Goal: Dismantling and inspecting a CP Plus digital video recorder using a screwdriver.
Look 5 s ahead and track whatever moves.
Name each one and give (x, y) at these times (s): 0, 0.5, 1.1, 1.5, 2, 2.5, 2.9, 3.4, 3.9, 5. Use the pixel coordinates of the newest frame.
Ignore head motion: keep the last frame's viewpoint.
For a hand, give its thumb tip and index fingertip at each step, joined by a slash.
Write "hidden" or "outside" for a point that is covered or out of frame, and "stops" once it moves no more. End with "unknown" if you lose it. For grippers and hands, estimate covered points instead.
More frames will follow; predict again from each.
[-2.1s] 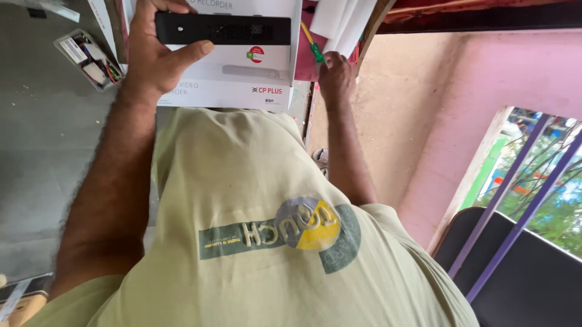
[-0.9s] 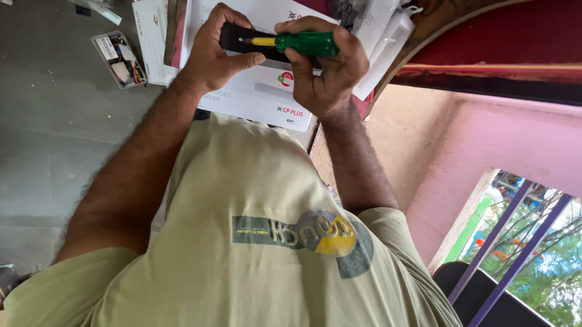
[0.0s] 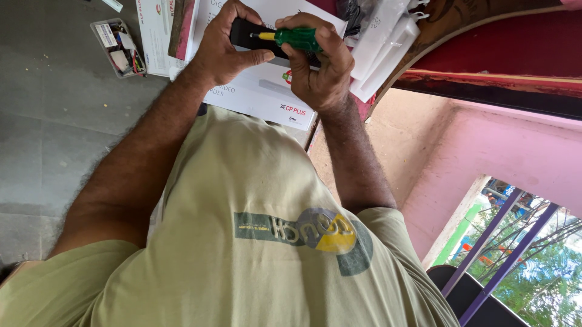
black digital video recorder: (275, 44) (261, 39) (263, 39) (265, 39) stops
green-handled screwdriver: (287, 37) (273, 29) (268, 23) (273, 22) (274, 19) (273, 19) (272, 16) (272, 14) (271, 17) (251, 21)
small silver screw: (252, 35) (245, 35) (234, 38) (234, 38) (235, 37) (233, 39) (229, 38) (229, 38) (227, 39) (216, 43)
right hand: (284, 47)/(322, 26) (262, 44)/(291, 6) (265, 34)/outside (271, 35)/outside (270, 32)/outside (273, 29)/outside (270, 27)/outside (270, 23)/outside (270, 29)/outside (261, 18)/outside

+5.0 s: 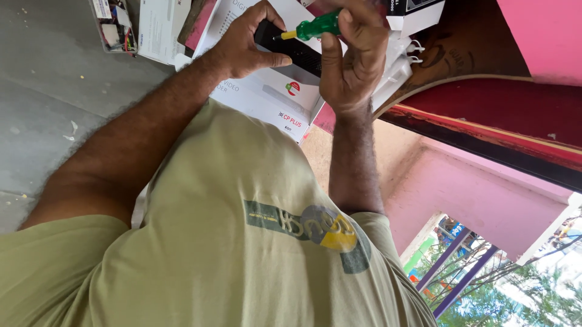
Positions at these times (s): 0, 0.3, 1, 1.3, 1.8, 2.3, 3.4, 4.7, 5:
right hand: (319, 28)/(340, 11) (321, 26)/(338, 15) (315, 28)/(335, 12) (309, 31)/(334, 17) (320, 23)/(341, 13) (311, 23)/(338, 8) (313, 30)/(335, 16) (314, 23)/(346, 6) (323, 23)/(356, 14)

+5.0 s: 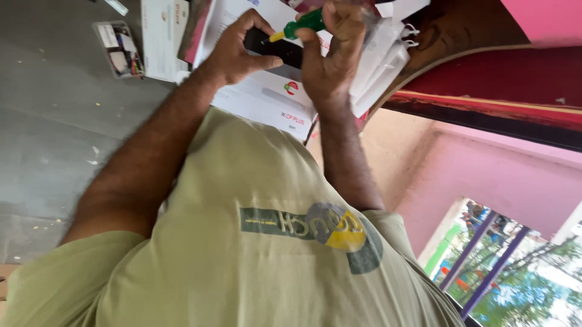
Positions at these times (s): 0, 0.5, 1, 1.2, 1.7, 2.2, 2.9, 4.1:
black digital video recorder: (282, 52) (281, 49) (282, 53) (282, 57) (297, 66) (265, 50) (278, 58) (269, 57)
green-handled screwdriver: (297, 26) (299, 23) (293, 29) (295, 29) (414, 69) (342, 156) (331, 91) (340, 79)
left hand: (279, 64)/(269, 37) (278, 63)/(269, 36) (277, 68)/(266, 40) (278, 71)/(269, 44) (275, 77)/(277, 45) (291, 79)/(294, 55) (255, 68)/(249, 36) (286, 78)/(285, 58)
right hand: (299, 25)/(328, 11) (304, 27)/(324, 19) (298, 29)/(317, 20) (293, 26)/(318, 11) (432, 84)/(474, 74) (365, 127)/(363, 128) (306, 88)/(322, 65) (338, 63)/(341, 61)

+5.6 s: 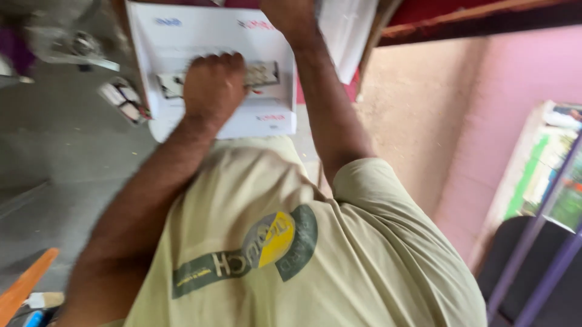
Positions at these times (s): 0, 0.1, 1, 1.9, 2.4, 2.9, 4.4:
left hand: (244, 85)/(234, 72) (243, 83)/(228, 68) (245, 83)/(226, 67) (246, 84)/(227, 65) (246, 84)/(228, 66) (246, 84)/(230, 66) (249, 82)/(233, 60)

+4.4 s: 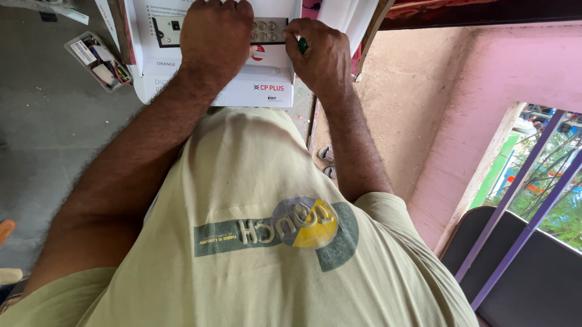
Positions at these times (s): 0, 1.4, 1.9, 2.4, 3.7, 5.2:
green-handled screwdriver: (302, 45) (340, 41) (327, 32) (326, 32) (316, 25) (319, 17)
right hand: (287, 32)/(289, 28) (344, 51)/(385, 24) (325, 46)/(352, 19) (324, 46)/(350, 18) (302, 41)/(337, 6) (315, 17)/(342, 18)

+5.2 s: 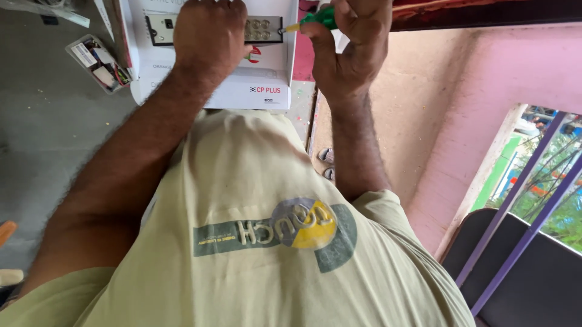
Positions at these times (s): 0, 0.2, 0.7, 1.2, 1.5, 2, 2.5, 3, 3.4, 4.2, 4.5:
green-handled screwdriver: (316, 20) (317, 19) (309, 22) (301, 18) (300, 14) (310, 13) (306, 12) (308, 11) (313, 12) (310, 9) (307, 6)
small silver screw: (280, 32) (282, 33) (275, 33) (271, 33) (269, 33) (271, 33) (269, 32) (268, 32) (272, 34) (268, 31) (266, 29)
right hand: (311, 20)/(338, 20) (323, 17)/(341, 4) (311, 22)/(333, 8) (299, 16)/(320, 2) (303, 9)/(320, 7) (315, 10)/outside (310, 8)/outside (313, 10)/(340, 5) (317, 7)/(345, 6) (318, 3)/outside (315, 1)/outside

